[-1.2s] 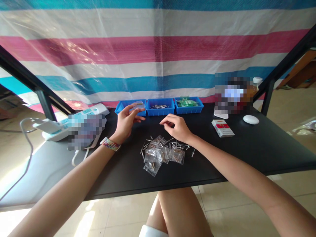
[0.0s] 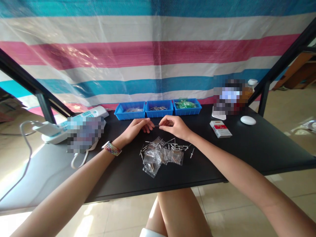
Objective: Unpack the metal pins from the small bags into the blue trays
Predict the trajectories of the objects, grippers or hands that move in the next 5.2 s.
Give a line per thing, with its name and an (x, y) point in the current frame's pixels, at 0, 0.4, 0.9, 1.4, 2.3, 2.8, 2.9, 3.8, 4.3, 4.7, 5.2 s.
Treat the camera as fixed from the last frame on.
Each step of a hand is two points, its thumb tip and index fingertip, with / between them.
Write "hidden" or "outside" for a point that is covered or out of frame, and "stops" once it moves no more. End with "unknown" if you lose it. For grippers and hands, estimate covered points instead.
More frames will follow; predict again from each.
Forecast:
metal pin: hidden hidden hidden hidden (165, 125) (158, 127) (159, 127) (162, 113) hidden hidden hidden
metal pin: hidden hidden hidden hidden hidden hidden hidden hidden hidden (172, 144) (165, 136)
left hand: (151, 119)/(153, 127) (156, 125)/(154, 130) (156, 126)/(154, 129) (153, 123)/(153, 123) (154, 123)/(155, 126) (157, 128)/(156, 132) (157, 129)/(155, 131) (153, 122)/(152, 125) stops
right hand: (159, 128)/(160, 127) (158, 127)/(158, 126) (160, 126)/(163, 124) (171, 108)/(169, 105) (167, 128)/(168, 127) (160, 129)/(162, 127) (160, 128)/(162, 126) (163, 116)/(166, 113) (177, 143)/(172, 142) (176, 145)/(174, 144) (169, 136)/(169, 135)

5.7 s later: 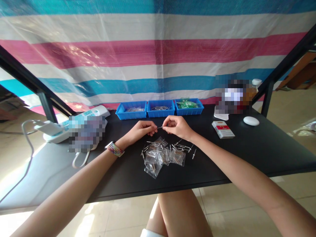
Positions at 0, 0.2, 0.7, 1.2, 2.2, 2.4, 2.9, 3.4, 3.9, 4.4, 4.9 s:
metal pin: (160, 128) (160, 127) (160, 127) (160, 126) (159, 127) (162, 119) hidden hidden hidden hidden hidden
metal pin: hidden hidden hidden hidden hidden hidden hidden hidden (158, 143) (162, 133) (159, 127)
right hand: (162, 129)/(164, 127) (162, 127)/(165, 126) (163, 127)/(166, 126) (163, 126)/(166, 125) (164, 127)/(167, 125) (166, 122)/(169, 121) (168, 117)/(165, 116) (163, 144)/(160, 145) (166, 143)/(158, 144) (165, 134)/(164, 133) (161, 128)/(163, 127)

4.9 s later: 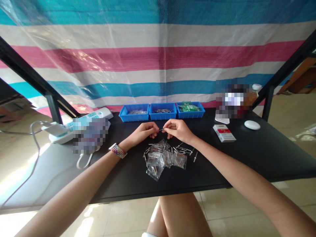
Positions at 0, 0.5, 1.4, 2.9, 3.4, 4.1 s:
metal pin: (161, 130) (161, 128) (164, 113) hidden hidden hidden
metal pin: (151, 144) (151, 144) (151, 144) (153, 141) (160, 135) (161, 127)
right hand: (164, 131)/(165, 129) (163, 130)/(166, 128) (167, 117)/(168, 115) (158, 141)/(152, 142) (165, 138)/(160, 138) (163, 128)/(165, 127)

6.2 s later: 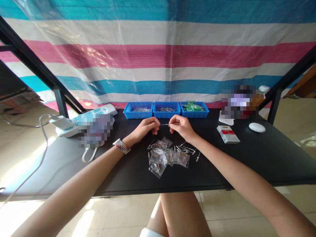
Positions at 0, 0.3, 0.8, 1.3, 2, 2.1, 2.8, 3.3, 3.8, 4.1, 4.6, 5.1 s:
metal pin: hidden hidden hidden (154, 147) (159, 131) (164, 125) (164, 125) (164, 125) (165, 122) (170, 104) hidden hidden
left hand: (161, 124)/(158, 127) (159, 123)/(157, 125) (156, 118)/(157, 124) (157, 118)/(158, 124) (159, 121)/(159, 128) (160, 122)/(159, 131) (162, 127)/(159, 128) (161, 126)/(158, 129) (158, 123)/(159, 128) stops
right hand: (168, 125)/(171, 124) (173, 115)/(172, 110) (152, 148)/(147, 150) (155, 144)/(152, 148) (161, 132)/(162, 131) (166, 126)/(168, 125) (167, 125)/(168, 125) (167, 126)/(169, 125) (168, 123)/(172, 122) (176, 112)/(175, 108) (160, 142)/(153, 145) (155, 146)/(152, 148)

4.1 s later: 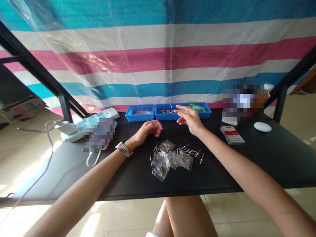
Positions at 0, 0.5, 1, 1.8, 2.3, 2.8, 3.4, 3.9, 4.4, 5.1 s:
metal pin: (157, 145) (156, 147) (159, 140) (162, 130) (165, 126) (165, 126) (166, 126) hidden hidden hidden
metal pin: hidden hidden hidden (151, 140) (151, 140) (151, 140) (151, 140) (151, 140) (148, 141) (168, 126)
left hand: (159, 125)/(161, 130) (159, 124)/(160, 126) (160, 124)/(161, 126) (160, 124)/(162, 129) (162, 126)/(161, 131) (164, 128)/(161, 130) (162, 127)/(160, 129) (159, 125)/(158, 127) (151, 121)/(153, 121) (162, 127)/(160, 130)
right hand: (178, 113)/(177, 109) (163, 145)/(156, 148) (158, 149)/(155, 151) (164, 132)/(164, 133) (169, 126)/(169, 126) (169, 126)/(170, 125) (170, 127)/(172, 126) (175, 120)/(171, 120) (147, 141)/(148, 141) (170, 128)/(171, 125)

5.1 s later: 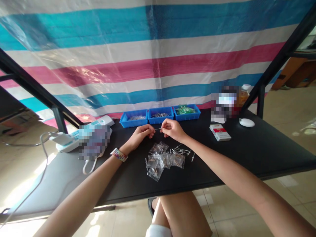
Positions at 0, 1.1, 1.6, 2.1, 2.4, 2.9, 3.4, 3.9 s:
metal pin: (158, 129) (156, 128) (165, 116) hidden hidden hidden hidden hidden
small clear plastic bag: (155, 149) (155, 149) (158, 147) (153, 134) (154, 131) (154, 129) (133, 120) (138, 117)
left hand: (154, 130)/(153, 133) (153, 129)/(152, 132) (158, 146)/(159, 144) (155, 131)/(152, 132) (154, 127)/(151, 131) (154, 128)/(153, 132) (134, 116)/(133, 122) (134, 119)/(135, 118)
right hand: (162, 130)/(163, 128) (159, 129)/(162, 128) (168, 118)/(167, 117) (157, 129)/(159, 130) (155, 134)/(158, 132) (157, 130)/(155, 127) (160, 145)/(160, 144) (162, 141)/(163, 139)

